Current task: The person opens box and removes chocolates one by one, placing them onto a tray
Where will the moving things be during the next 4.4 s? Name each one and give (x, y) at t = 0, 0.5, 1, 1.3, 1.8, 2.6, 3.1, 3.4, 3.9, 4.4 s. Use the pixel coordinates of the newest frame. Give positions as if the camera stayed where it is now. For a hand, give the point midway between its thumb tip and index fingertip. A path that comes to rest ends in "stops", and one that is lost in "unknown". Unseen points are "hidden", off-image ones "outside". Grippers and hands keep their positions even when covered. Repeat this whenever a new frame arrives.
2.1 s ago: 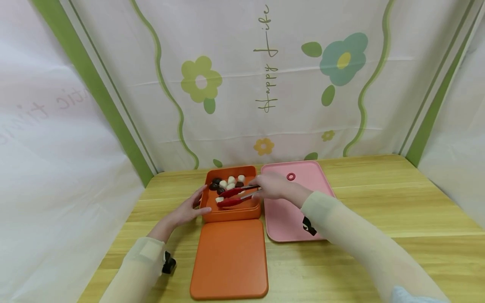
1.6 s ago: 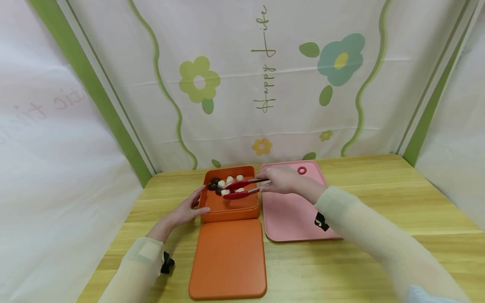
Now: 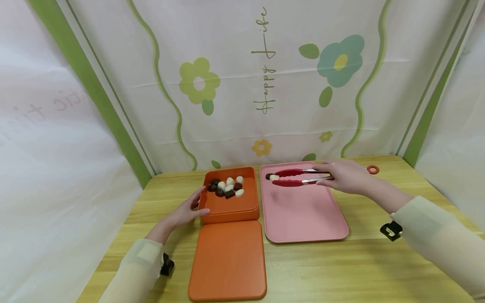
red-tipped metal tongs: (309, 177) (317, 174) (317, 172) (316, 172) (315, 172) (311, 163) (293, 166) (282, 171) (264, 183) (256, 185)
white heart-shaped chocolate: (274, 178) (285, 175) stops
right hand: (316, 177) (323, 175) (322, 171) (321, 172) (320, 172) (317, 164) (297, 168) (286, 173) (266, 182) (260, 186)

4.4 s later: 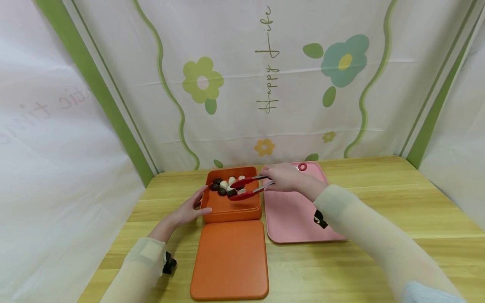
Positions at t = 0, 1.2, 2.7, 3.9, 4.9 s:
red-tipped metal tongs: (258, 184) (253, 189) (298, 175) (342, 171) (336, 172)
dark rectangular chocolate: (232, 193) (228, 197) (262, 179) (309, 171) (306, 174)
right hand: (262, 186) (258, 192) (304, 176) (351, 172) (343, 172)

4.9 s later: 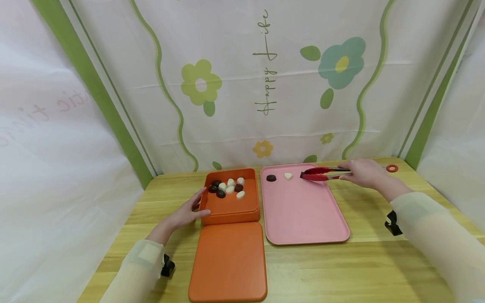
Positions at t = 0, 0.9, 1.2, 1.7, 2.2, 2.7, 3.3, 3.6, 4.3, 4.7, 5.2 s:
red-tipped metal tongs: (334, 173) (330, 167) (318, 167) (295, 172) (280, 178) (273, 182) (264, 183) (262, 183) (260, 185) (257, 189) (257, 189)
right hand: (341, 173) (336, 169) (323, 169) (301, 176) (285, 178) (276, 182) (267, 184) (265, 186) (263, 189) (262, 192) (262, 195)

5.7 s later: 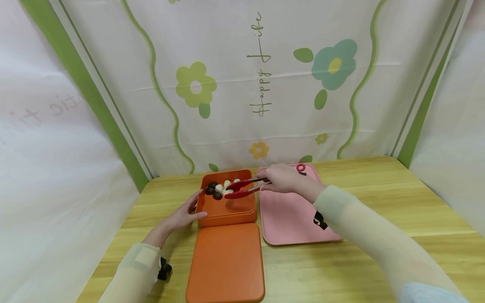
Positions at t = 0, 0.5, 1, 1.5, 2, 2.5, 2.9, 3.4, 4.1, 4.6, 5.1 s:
red-tipped metal tongs: (255, 184) (262, 180) (275, 177) (289, 176) (302, 175) (306, 180) (301, 183) (297, 185) (298, 187) (297, 176) (288, 173)
white oval chocolate: (229, 192) (234, 185) (243, 181) (256, 179) (268, 178) (274, 184) (272, 187) (270, 189) stops
right hand: (259, 189) (264, 182) (280, 179) (295, 177) (309, 176) (313, 182) (308, 187) (304, 187) (304, 188) (302, 177) (292, 176)

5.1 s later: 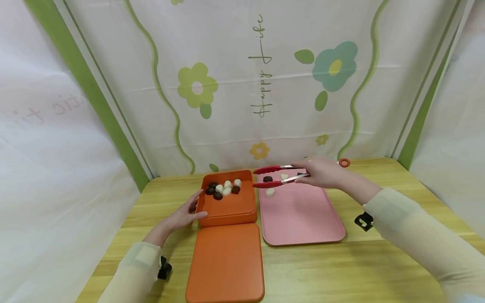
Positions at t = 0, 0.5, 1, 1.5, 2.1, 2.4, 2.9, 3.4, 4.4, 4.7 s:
red-tipped metal tongs: (288, 173) (277, 175) (268, 177) (263, 181) (257, 182) (256, 182) (255, 183) (255, 184) (254, 187) (255, 182)
right hand: (292, 177) (283, 176) (274, 178) (265, 181) (262, 184) (261, 185) (260, 187) (260, 187) (258, 190) (261, 186)

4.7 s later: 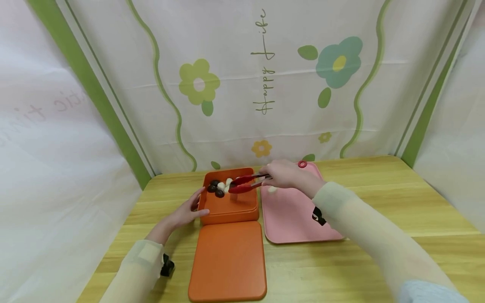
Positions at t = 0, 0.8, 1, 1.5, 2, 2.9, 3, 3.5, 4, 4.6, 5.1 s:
red-tipped metal tongs: (258, 180) (272, 177) (278, 175) (293, 173) (310, 175) (324, 182) (323, 183) (321, 185) (321, 185) (313, 174) (297, 174)
brown square chocolate: (233, 185) (242, 181) (247, 179) (261, 176) (277, 176) (292, 183) (291, 185) stops
right hand: (263, 184) (274, 179) (282, 177) (299, 175) (316, 176) (329, 185) (329, 185) (327, 186) (327, 185) (319, 176) (304, 176)

